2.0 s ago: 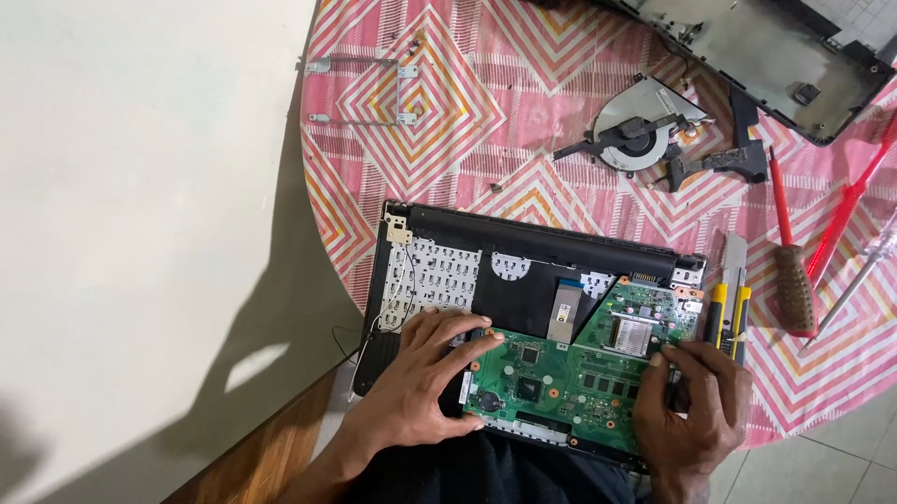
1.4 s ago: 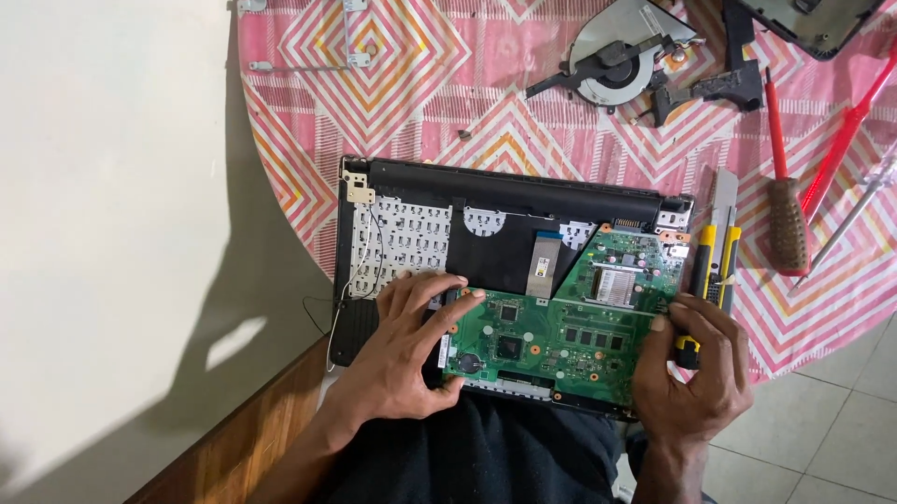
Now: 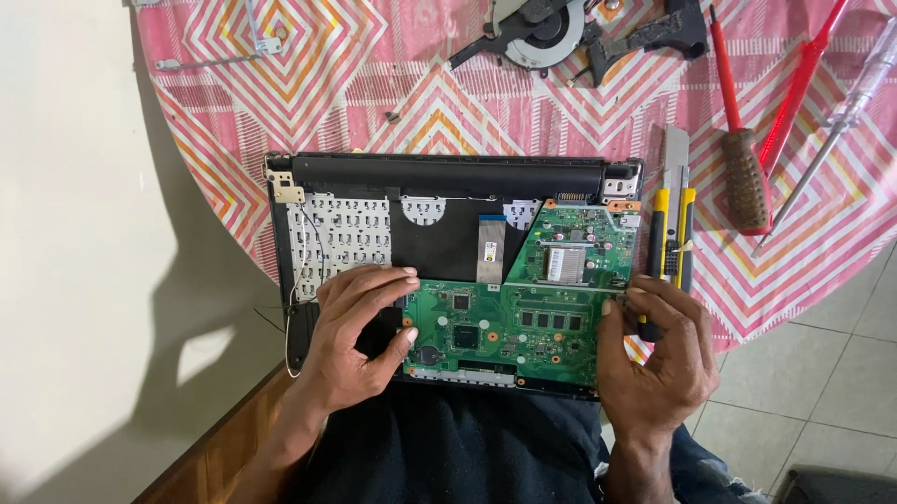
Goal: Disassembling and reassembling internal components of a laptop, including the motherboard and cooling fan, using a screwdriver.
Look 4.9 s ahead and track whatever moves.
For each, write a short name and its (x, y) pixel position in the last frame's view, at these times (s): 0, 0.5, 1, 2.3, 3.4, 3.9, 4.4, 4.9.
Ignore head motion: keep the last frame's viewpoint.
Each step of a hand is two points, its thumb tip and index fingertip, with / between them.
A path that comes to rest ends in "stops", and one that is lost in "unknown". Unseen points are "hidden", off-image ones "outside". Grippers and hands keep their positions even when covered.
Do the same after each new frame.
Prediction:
left hand: (414, 327)/(414, 285) (416, 326)/(416, 283) (417, 327)/(417, 284) (415, 330)/(421, 303) (418, 324)/(424, 291) stops
right hand: (613, 304)/(639, 291) (710, 300)/(723, 298) (747, 220)/(773, 196) (662, 206)/(673, 197) (634, 226)/(645, 206) (625, 224)/(643, 205) (626, 223)/(635, 210) (713, 204)/(724, 173)

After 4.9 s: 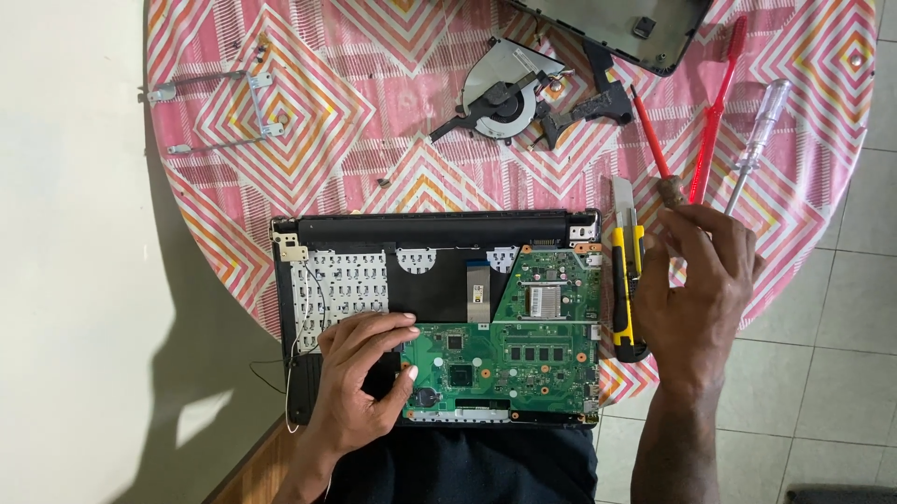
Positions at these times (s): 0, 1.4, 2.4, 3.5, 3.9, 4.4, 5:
laptop bottom case: (624, 27) (624, 27) outside (428, 299) (391, 322) (339, 333) (409, 331)
left hand: (413, 368)/(416, 336) (406, 371)/(413, 341) (400, 385)/(405, 344) (262, 350)/(265, 320) (223, 359)/(238, 366) (180, 393)/(168, 371) (240, 366)/(252, 345)
right hand: (655, 237)/(659, 212) (565, 155)/(542, 124) (689, 31)/outside (588, 374)/(604, 322) (552, 398)/(566, 339) (568, 163)/(554, 138) (594, 147)/(592, 129)

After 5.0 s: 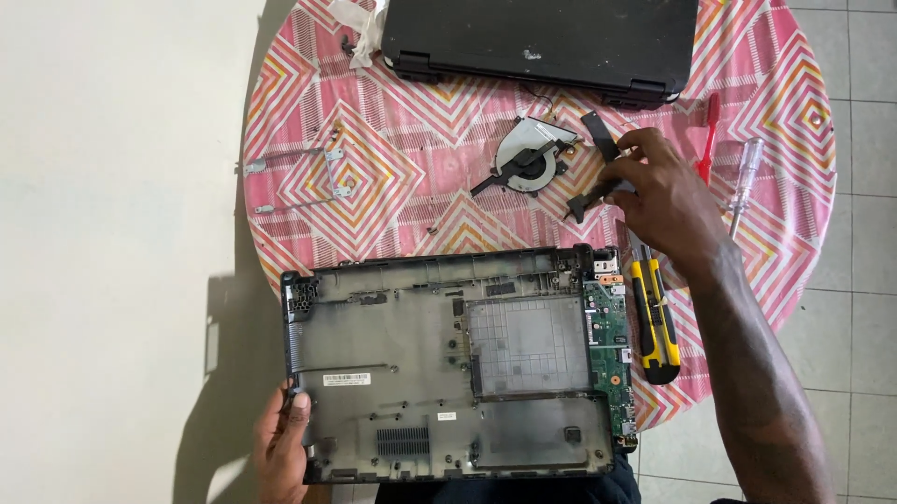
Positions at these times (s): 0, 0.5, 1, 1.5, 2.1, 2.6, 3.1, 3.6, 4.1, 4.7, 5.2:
large black L-shaped speaker: (611, 168) (595, 310) (489, 344) (463, 353) (459, 353) (466, 314) (454, 310) (456, 301) stops
left hand: (300, 398)/(308, 381) (311, 397)/(323, 405) (315, 388)/(281, 359) (450, 362)/(463, 352) (440, 354)/(445, 321) (476, 374)/(455, 326) (478, 374)/(462, 345) (473, 362)/(460, 337) (474, 360)/(462, 332) (466, 362)/(460, 331) (450, 367)/(450, 341)
right hand: (607, 194)/(604, 180) (635, 320)/(611, 293) (519, 350)/(542, 286) (503, 368)/(536, 337) (514, 367)/(524, 336) (537, 319)/(543, 294) (526, 304)/(526, 283) (525, 299)/(524, 275) (544, 298)/(545, 288) (538, 299)/(535, 275) (539, 300)/(534, 282)

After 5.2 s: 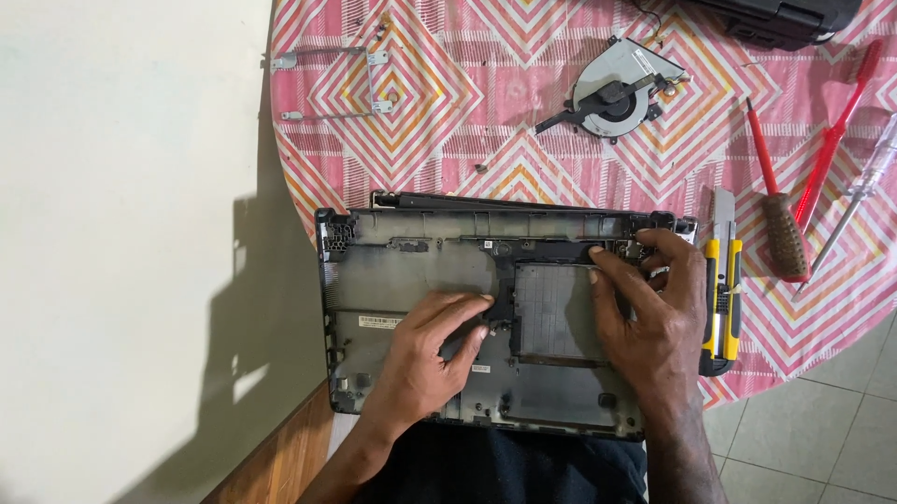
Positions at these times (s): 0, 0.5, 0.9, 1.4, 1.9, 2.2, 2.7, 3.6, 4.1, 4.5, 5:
small thin black speaker: (598, 101) (598, 101) (598, 101) (598, 101) (598, 101) (586, 105) (587, 105) (423, 291) (423, 261) (421, 255) (396, 282)
left hand: (486, 328)/(490, 300) (486, 323)/(494, 302) (478, 321)/(499, 302) (482, 322)/(507, 308) (485, 332)/(491, 301) (420, 325)/(428, 311) (372, 305)/(379, 293) (400, 292)/(405, 283) (395, 266)/(400, 251) (400, 259)/(399, 247) (364, 303)/(340, 277)
right hand: (599, 270)/(598, 249) (598, 273)/(599, 249) (595, 276)/(596, 250) (593, 276)/(595, 250) (666, 113)/(641, 91) (624, 94)/(606, 81) (622, 103)/(614, 83) (457, 285)/(445, 272) (511, 286)/(509, 270) (509, 286)/(510, 266) (473, 304)/(469, 281)

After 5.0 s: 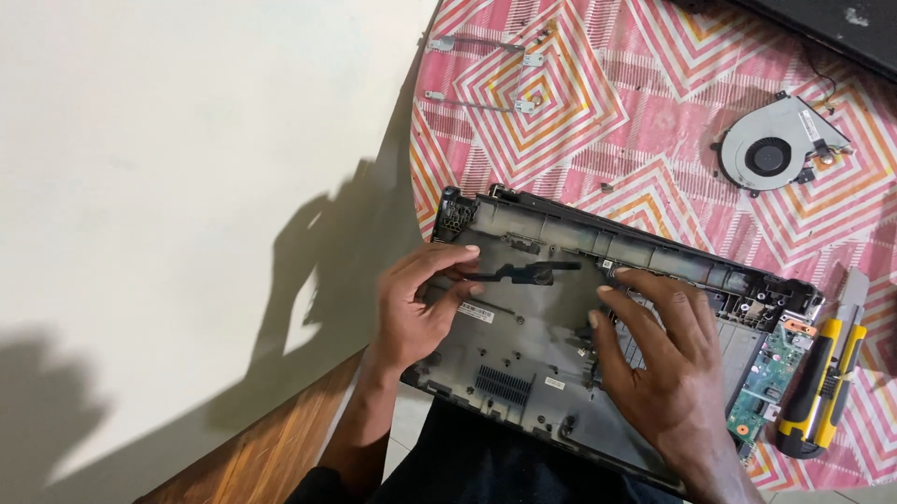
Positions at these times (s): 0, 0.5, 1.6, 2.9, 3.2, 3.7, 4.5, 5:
small thin black speaker: (524, 273) (538, 321) (539, 261) (552, 255) (551, 255) (543, 256) (533, 251) (536, 251)
left hand: (481, 284)/(475, 254) (519, 372)/(515, 285) (517, 268)/(506, 241) (534, 259)/(539, 254) (535, 256)/(536, 258) (529, 258)/(535, 249) (528, 256)/(529, 234) (537, 266)/(540, 235)
right hand: (597, 314)/(601, 290) (529, 346)/(583, 261) (581, 274)/(578, 268) (607, 272)/(616, 267) (606, 265)/(611, 254) (606, 264)/(610, 255) (601, 264)/(595, 262) (595, 267)/(614, 245)

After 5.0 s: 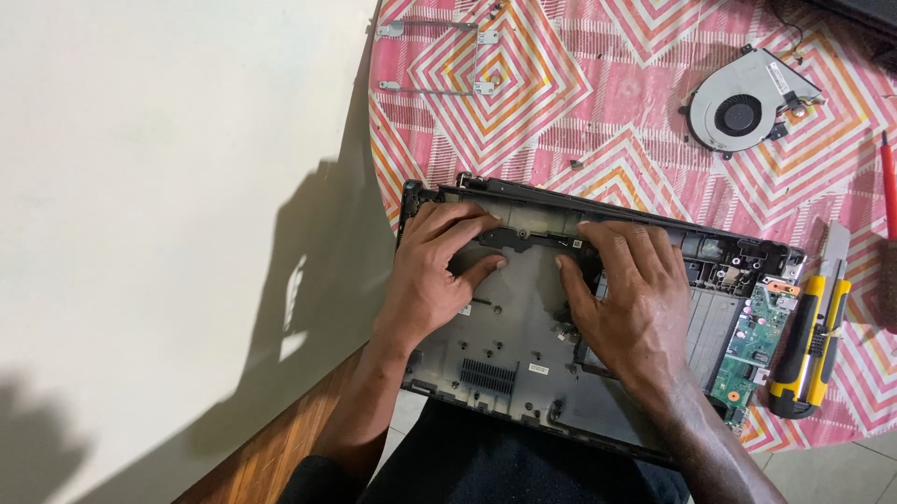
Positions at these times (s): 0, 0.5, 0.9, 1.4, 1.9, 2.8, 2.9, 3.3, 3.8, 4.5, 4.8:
laptop bottom case: (562, 322) (562, 322) (562, 322) (562, 322) (555, 322) (451, 164) (456, 166) (514, 307) (607, 356) (609, 338) (613, 335)
small thin black speaker: (507, 239) (509, 239) (505, 238) (541, 247) stops
silver laptop cooling fan: (740, 106) (740, 106) (740, 106) (740, 106) (740, 106) (740, 106) (740, 106) (740, 106) (736, 106) (791, 124) (616, 312)
left hand: (507, 255)/(505, 224) (502, 244)/(501, 222) (498, 245)/(499, 218) (447, 236)/(433, 206) (395, 285)/(397, 272) (278, 192)/(281, 219) (280, 193)/(288, 210) (338, 258)/(343, 243) (427, 300)/(437, 295) (442, 292)/(450, 292) (447, 295)/(449, 268)
right hand: (565, 251)/(582, 226) (575, 250)/(571, 236) (645, 271)/(644, 245) (755, 362)/(781, 343) (714, 374)/(730, 356) (876, 386)/(879, 372) (860, 381)/(866, 373) outside (740, 164)/(761, 70) (757, 201)/(869, 23) (596, 363)/(626, 262)

